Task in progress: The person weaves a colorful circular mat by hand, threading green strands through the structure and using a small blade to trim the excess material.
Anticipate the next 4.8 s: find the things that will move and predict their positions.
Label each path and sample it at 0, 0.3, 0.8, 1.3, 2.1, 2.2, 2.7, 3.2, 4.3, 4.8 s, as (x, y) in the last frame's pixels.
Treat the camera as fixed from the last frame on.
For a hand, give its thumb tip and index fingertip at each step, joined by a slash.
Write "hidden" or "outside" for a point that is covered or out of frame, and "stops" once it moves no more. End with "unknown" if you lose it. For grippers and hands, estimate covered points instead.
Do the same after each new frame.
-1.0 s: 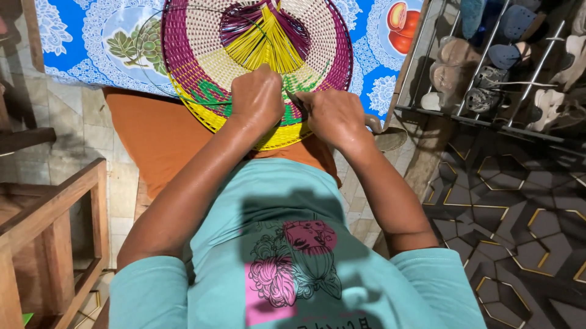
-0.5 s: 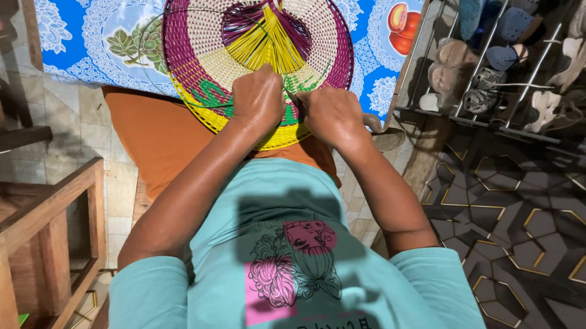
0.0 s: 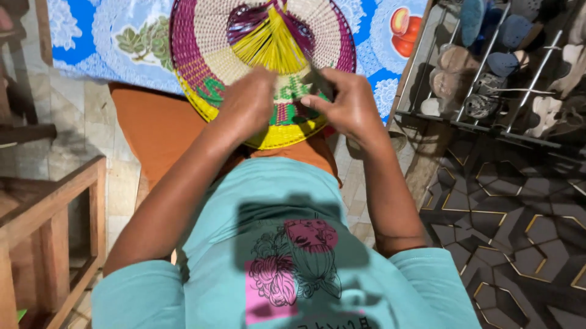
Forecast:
small dark knife: (319, 80) (316, 88) (326, 93) (346, 74) (347, 62) (345, 62) (337, 64) (341, 67) (311, 70) (310, 70)
thin green strand: (247, 120) (291, 172) (316, 95) (316, 89) (323, 82) (321, 83) (315, 84) (320, 83) (277, 93) (280, 92)
left hand: (274, 87)/(274, 93) (302, 115)/(303, 120) (295, 110)/(301, 116) (272, 99)/(284, 89) (269, 100)/(290, 88) (269, 100)/(290, 88) (269, 101)/(283, 93) (272, 100)/(285, 93) (253, 101)/(245, 100) (263, 93)/(259, 98)
right hand: (300, 104)/(301, 83) (305, 105)/(313, 104) (332, 90)/(327, 87) (326, 89)/(344, 95) (331, 84)/(342, 88) (331, 84)/(342, 87) (325, 83)/(331, 89) (329, 85)/(339, 93) (309, 86)/(316, 81) (308, 87)/(315, 84)

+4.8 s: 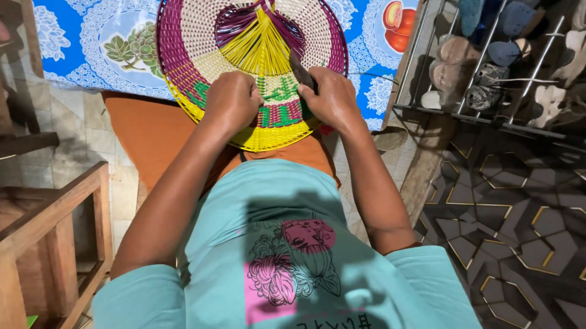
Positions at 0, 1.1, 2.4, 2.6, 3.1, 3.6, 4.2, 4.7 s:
small dark knife: (301, 70) (301, 73) (304, 72) (303, 72) (303, 71) (304, 74) (327, 73) (321, 79)
thin green strand: (272, 94) (282, 88) (251, 105) (246, 105) (237, 200) (240, 195) stops
left hand: (254, 96)/(252, 101) (260, 100)/(259, 96) (226, 115)/(219, 112) (226, 114)/(215, 118) (258, 99)/(251, 99) (225, 99)/(221, 103) (222, 99)/(220, 104) (217, 100)/(217, 105)
right hand: (300, 89)/(307, 85) (297, 88)/(306, 89) (300, 89)/(308, 89) (300, 89)/(308, 89) (300, 90)/(307, 87) (300, 91)/(306, 86) (332, 86)/(323, 91) (324, 90)/(319, 96)

